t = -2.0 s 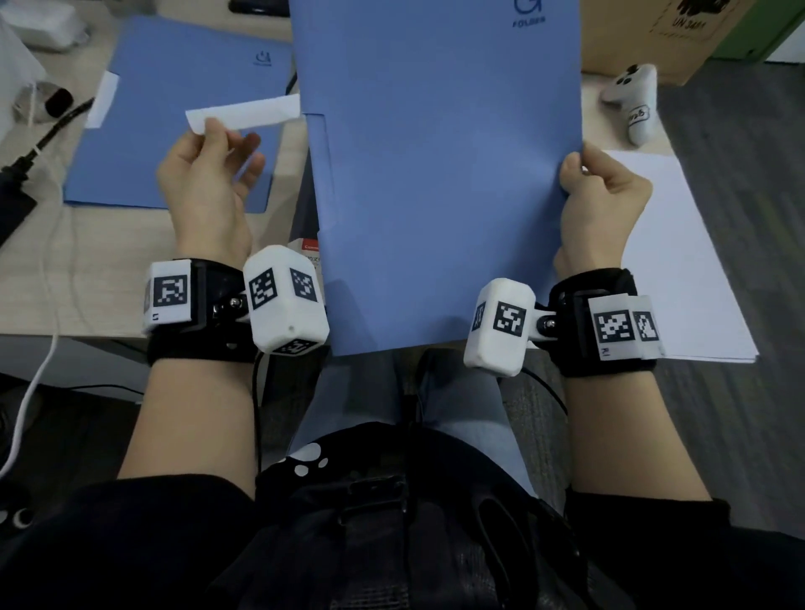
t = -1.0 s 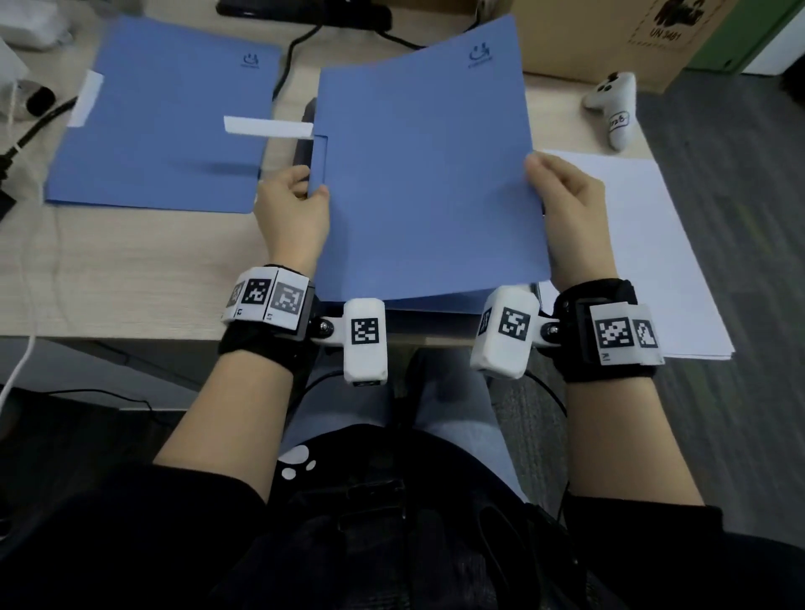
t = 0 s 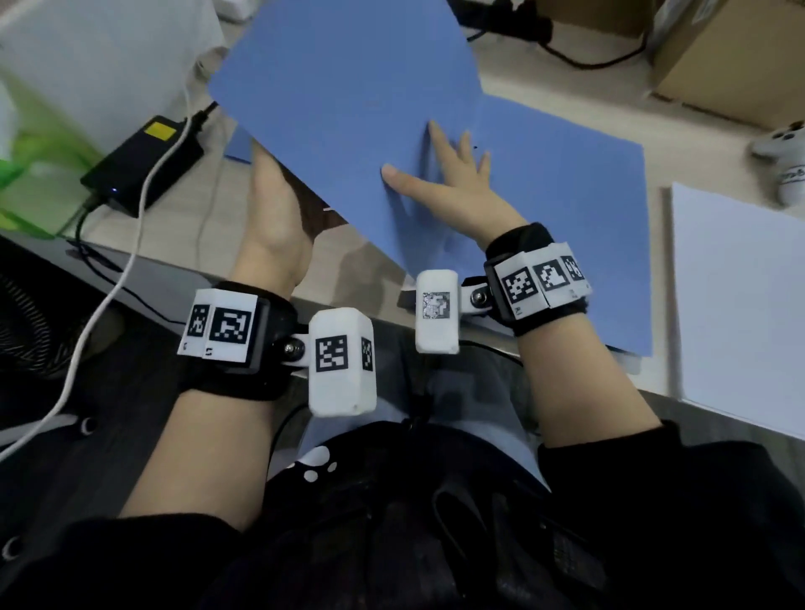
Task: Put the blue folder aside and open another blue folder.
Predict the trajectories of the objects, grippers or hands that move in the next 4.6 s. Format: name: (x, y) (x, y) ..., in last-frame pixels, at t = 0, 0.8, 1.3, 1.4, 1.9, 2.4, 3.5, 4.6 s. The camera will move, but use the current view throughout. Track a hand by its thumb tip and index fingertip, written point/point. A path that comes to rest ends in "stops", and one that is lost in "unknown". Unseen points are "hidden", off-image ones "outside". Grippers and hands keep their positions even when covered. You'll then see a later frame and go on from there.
blue folder with white label: (459, 176) (456, 196) (458, 197) (456, 197) (478, 204) (467, 208) (420, 186) (420, 186)
left hand: (268, 115)/(341, 117) (348, 183)/(367, 146) (457, 257)/(441, 183) (459, 259)/(443, 184) (473, 258)/(452, 180) (473, 265)/(450, 189) (729, 334)/(731, 308) (735, 353)/(762, 333)
right hand: (382, 169)/(432, 126) (404, 214)/(439, 158) (468, 199)/(473, 197) (462, 196)/(474, 208) (489, 211)/(494, 224) (478, 215)/(470, 191) (796, 337)/outside outside

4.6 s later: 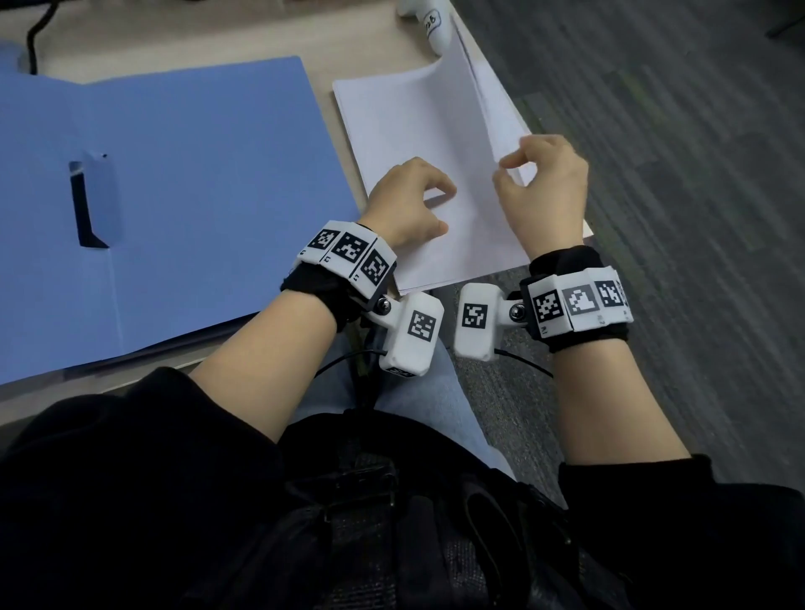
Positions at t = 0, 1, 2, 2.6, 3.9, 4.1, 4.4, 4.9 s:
sheaf of white paper: (447, 170) (431, 160) (434, 154) (438, 85) (170, 74) (169, 78) (174, 115) (240, 172)
left hand: (442, 221)/(455, 190) (445, 175)/(452, 190) (445, 169)/(456, 179) (397, 90)/(359, 71) outside outside/(5, 105) outside (56, 217)/(89, 190)
right hand: (506, 167)/(505, 165) (446, 182)/(468, 150) (437, 213)/(476, 170) (547, 107)/(507, 66) (241, 108)/(241, 111) (240, 105)/(241, 103) (248, 98)/(240, 80) (296, 179)/(305, 176)

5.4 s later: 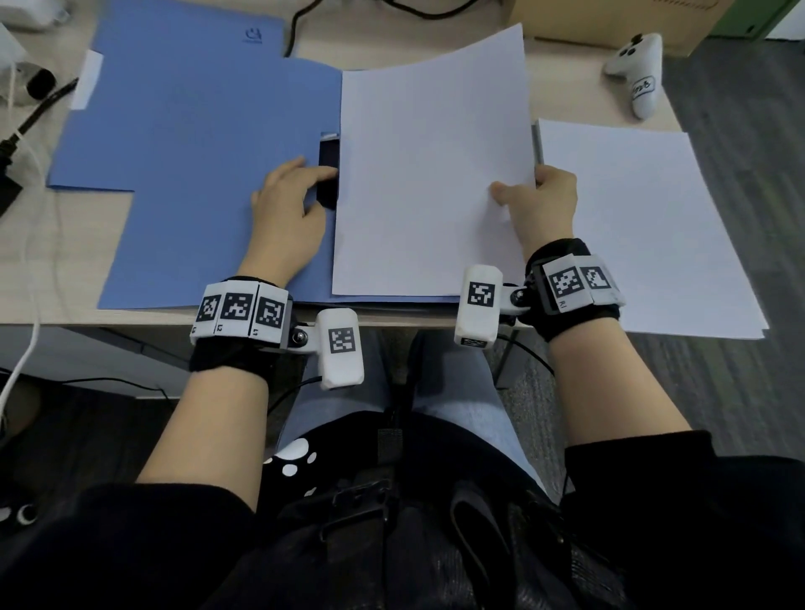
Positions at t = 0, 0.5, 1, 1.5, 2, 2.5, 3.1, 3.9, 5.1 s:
blue folder with white label: (324, 182) (329, 185) (335, 187) (339, 185) (345, 182) (340, 167) (349, 160) (448, 171) (422, 168)
left hand: (304, 206)/(328, 168) (304, 204)/(338, 171) (316, 206)/(348, 183) (326, 213)/(353, 190) (189, 196)/(167, 162) (29, 188)/(5, 152) (288, 161)/(306, 160) (406, 198)/(398, 165) (341, 178)/(331, 144)
right hand: (494, 191)/(505, 195) (481, 197)/(514, 195) (464, 205)/(523, 158) (357, 211)/(345, 196) (330, 223)/(342, 222) (303, 227)/(336, 212) (368, 164)/(362, 174) (584, 200)/(577, 198) (517, 193)/(529, 173)

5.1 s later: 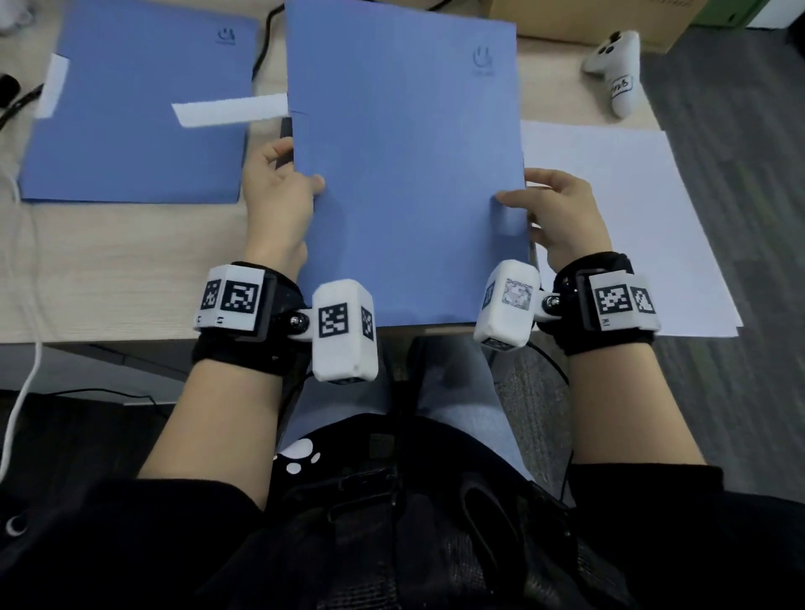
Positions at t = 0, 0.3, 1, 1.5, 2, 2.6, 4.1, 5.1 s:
blue folder with white label: (405, 170) (412, 180) (414, 150) (413, 159) (415, 143) (416, 142) (196, 124) (163, 107)
left hand: (318, 187)/(307, 152) (318, 192)/(318, 144) (210, 84)/(218, 66) (240, 90)/(250, 131) (244, 100)/(244, 142) (245, 103)/(221, 150) (64, 156)/(75, 142) (29, 116)/(35, 105)
right hand: (496, 198)/(508, 177) (470, 183)/(475, 180) (480, 164)/(486, 133) (484, 164)/(488, 136) (481, 159)/(485, 131) (480, 159)/(489, 126) (278, 112)/(254, 69) (209, 96)/(214, 79)

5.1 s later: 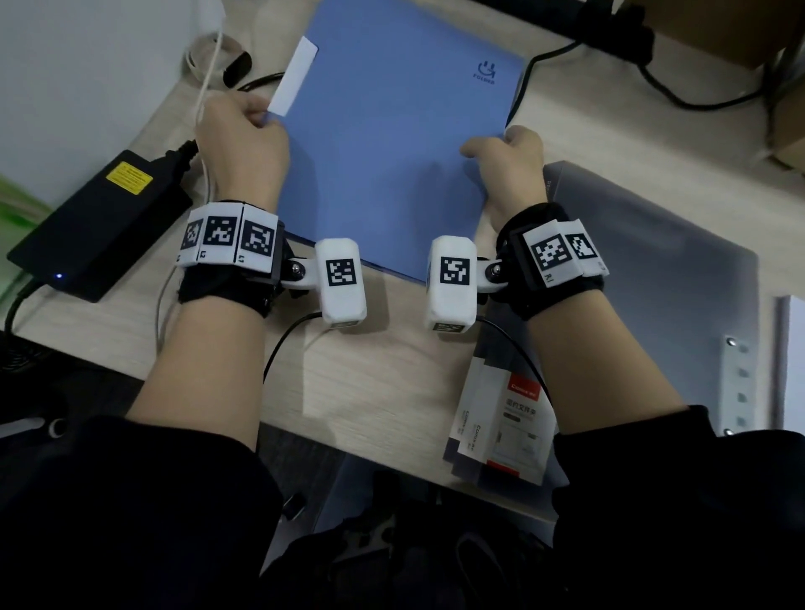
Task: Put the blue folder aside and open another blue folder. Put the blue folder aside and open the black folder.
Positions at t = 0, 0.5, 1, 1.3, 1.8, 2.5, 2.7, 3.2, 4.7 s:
translucent black clip folder: (629, 327) (629, 327) (629, 327) (629, 327) (610, 343) (686, 363) (695, 378) (686, 383) (570, 362)
left hand: (266, 120)/(270, 102) (276, 132)/(275, 102) (429, 206)/(441, 179) (537, 281)/(545, 257) (547, 348)/(502, 308) (596, 352)/(564, 312) (615, 368)/(601, 339) (618, 372)/(590, 323) (231, 261)/(401, 259)
right hand: (458, 154)/(482, 145) (468, 153)/(491, 148) (534, 212)/(526, 198) (628, 276)/(610, 276) (719, 389)/(746, 358) outside outside outside (412, 362)/(450, 257)

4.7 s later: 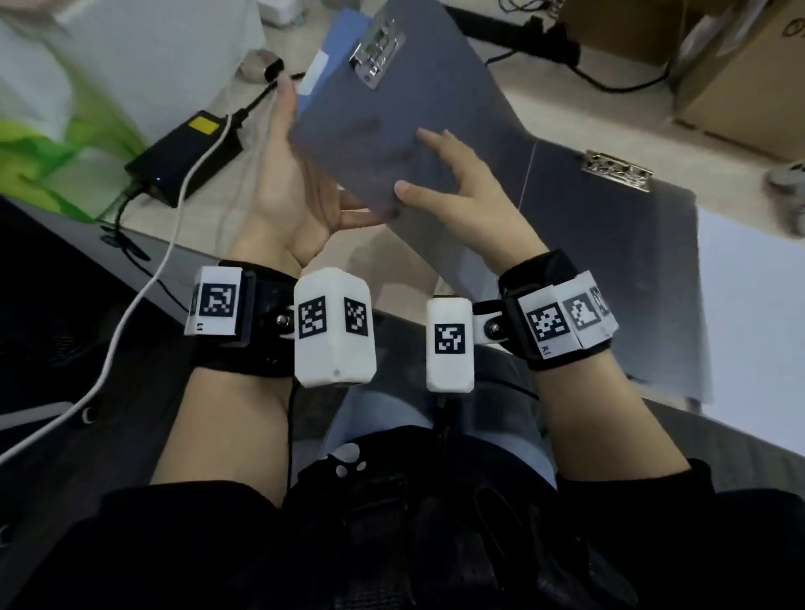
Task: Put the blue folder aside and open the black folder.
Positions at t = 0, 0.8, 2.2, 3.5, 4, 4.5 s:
translucent black clip folder: (509, 214) (497, 231) (503, 225) (514, 226) (508, 232) (507, 239)
left hand: (293, 92)/(386, 114) (287, 205)/(305, 186) (324, 151)/(319, 173) (471, 134)/(470, 121) (572, 153)/(575, 153) (593, 143)/(587, 148)
right hand: (396, 185)/(419, 132) (436, 199)/(496, 171) (431, 221)/(488, 178) (477, 199)/(504, 176) (586, 199)/(648, 181) (579, 207)/(656, 187)

